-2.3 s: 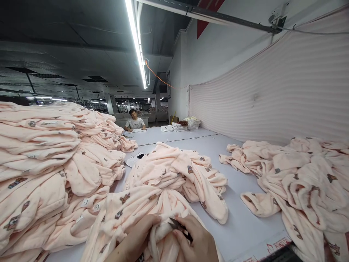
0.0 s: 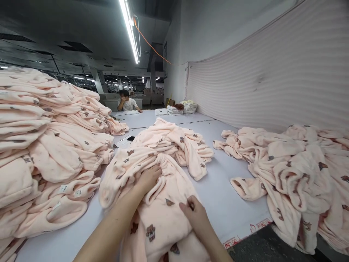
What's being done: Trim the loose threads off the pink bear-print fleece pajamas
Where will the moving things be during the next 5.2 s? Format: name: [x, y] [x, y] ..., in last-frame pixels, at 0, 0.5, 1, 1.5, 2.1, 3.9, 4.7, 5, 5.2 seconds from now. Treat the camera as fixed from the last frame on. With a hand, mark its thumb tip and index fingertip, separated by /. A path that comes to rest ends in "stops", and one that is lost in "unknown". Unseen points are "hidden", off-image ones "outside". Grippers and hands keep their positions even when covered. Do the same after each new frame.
black thread snips: [190, 205] [193, 218] [205, 204] [205, 197] [183, 216] [190, 205] [193, 207] [192, 201] [214, 196]
left hand: [162, 177]/[165, 175] [161, 245]/[156, 223] [176, 213]/[171, 194] [176, 212]/[174, 219] [163, 222]/[161, 216] [167, 198]/[175, 205] [173, 204]/[175, 208] [180, 205]/[185, 202] [183, 190]/[185, 180]
right hand: [182, 205]/[188, 211] [185, 220]/[184, 202] [194, 199]/[193, 190] [194, 196]/[193, 196] [180, 222]/[175, 214] [183, 201]/[178, 202] [186, 206]/[181, 203] [186, 196]/[185, 200] [202, 196]/[203, 208]

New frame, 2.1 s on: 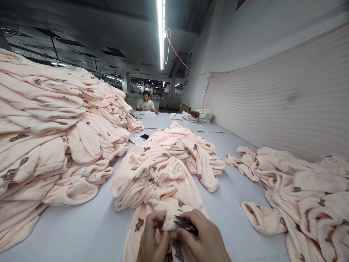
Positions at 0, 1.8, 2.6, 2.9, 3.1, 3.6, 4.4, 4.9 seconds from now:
black thread snips: [187, 225] [196, 216] [198, 219] [198, 212] [224, 214] [200, 231] outside [217, 233]
pink bear-print fleece pajamas: [159, 195] [160, 191] [160, 192] [161, 191] [162, 197] [161, 205] [165, 213] [166, 212]
left hand: [165, 225]/[164, 219] [174, 202]/[180, 211] [179, 210]/[180, 214] [185, 212]/[191, 211] [191, 198]/[193, 189] outside/[175, 253] outside/[190, 255] outside
right hand: [183, 230]/[179, 221] [189, 210]/[183, 209] [191, 216]/[186, 211] [192, 205]/[191, 209] [210, 210]/[209, 223] [191, 227]/[192, 236] outside/[201, 254] [212, 232]/[214, 233]

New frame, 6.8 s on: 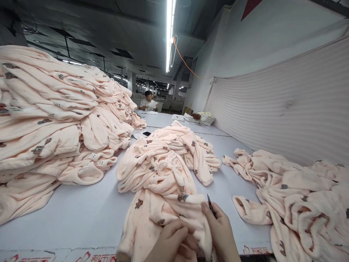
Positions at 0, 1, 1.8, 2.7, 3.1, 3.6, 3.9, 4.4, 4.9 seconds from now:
black thread snips: [212, 207] [183, 206] [185, 209] [186, 202] [180, 203] [180, 203] [181, 202] [178, 206] [197, 185]
pink bear-print fleece pajamas: [161, 195] [160, 191] [161, 189] [160, 187] stops
left hand: [186, 221]/[191, 224] [170, 203]/[171, 192] [164, 208]/[162, 212] [166, 197]/[172, 203] [163, 193]/[175, 195] [165, 193]/[176, 194] [165, 194]/[177, 200] [168, 193]/[179, 201] [175, 196]/[182, 196]
right hand: [202, 202]/[201, 210] [178, 200]/[177, 191] [186, 212]/[181, 208] [183, 203]/[180, 200] [179, 205]/[176, 197] [179, 203]/[176, 196] [180, 202]/[177, 196] [179, 206]/[176, 201] [188, 184]/[188, 191]

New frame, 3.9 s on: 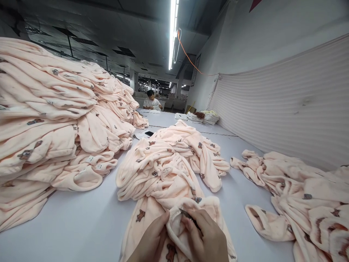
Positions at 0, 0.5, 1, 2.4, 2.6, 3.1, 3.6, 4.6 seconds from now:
black thread snips: [191, 220] [187, 225] [209, 200] [212, 218] [209, 252] [225, 241] [214, 240] [193, 236]
left hand: [171, 210]/[186, 218] [174, 208]/[188, 218] [184, 216]/[191, 213] [197, 203]/[193, 184] [196, 200]/[191, 181] [192, 201]/[186, 182] [183, 202]/[181, 200] [176, 230]/[175, 232]
right hand: [189, 221]/[185, 212] [188, 225]/[184, 218] [199, 197]/[199, 206] [210, 221]/[206, 211] [204, 249]/[199, 236] [218, 239]/[213, 240] unknown

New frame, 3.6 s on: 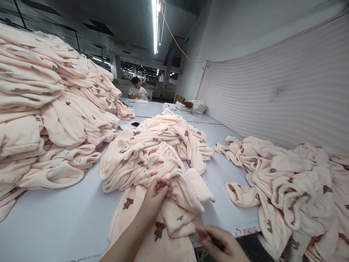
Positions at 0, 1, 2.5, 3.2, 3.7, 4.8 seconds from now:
black thread snips: [196, 213] [176, 213] [182, 208] [177, 202] [173, 206] [201, 248]
pink bear-print fleece pajamas: [152, 189] [150, 184] [151, 185] [148, 183] [148, 184] [151, 198]
left hand: [168, 186]/[166, 184] [160, 210]/[160, 212] [164, 215]/[169, 204] [159, 194]/[170, 200] [164, 195]/[170, 206] [179, 196]/[182, 191]

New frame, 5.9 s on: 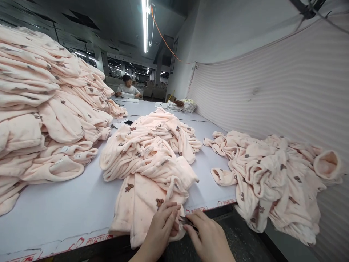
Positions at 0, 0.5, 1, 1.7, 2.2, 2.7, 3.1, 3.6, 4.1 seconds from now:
black thread snips: [188, 222] [191, 233] [158, 229] [164, 203] [189, 208] [200, 192] [200, 188] [193, 189] [190, 186]
pink bear-print fleece pajamas: [148, 182] [150, 182] [148, 182] [148, 178] [149, 182] [151, 181] [152, 176] stops
right hand: [191, 224]/[186, 222] [181, 234]/[180, 229] [153, 232]/[150, 234] [159, 205]/[157, 197] [180, 206]/[185, 210] [193, 187]/[193, 192] [193, 185]/[193, 183] [196, 191]/[193, 183] [193, 188]/[189, 181]

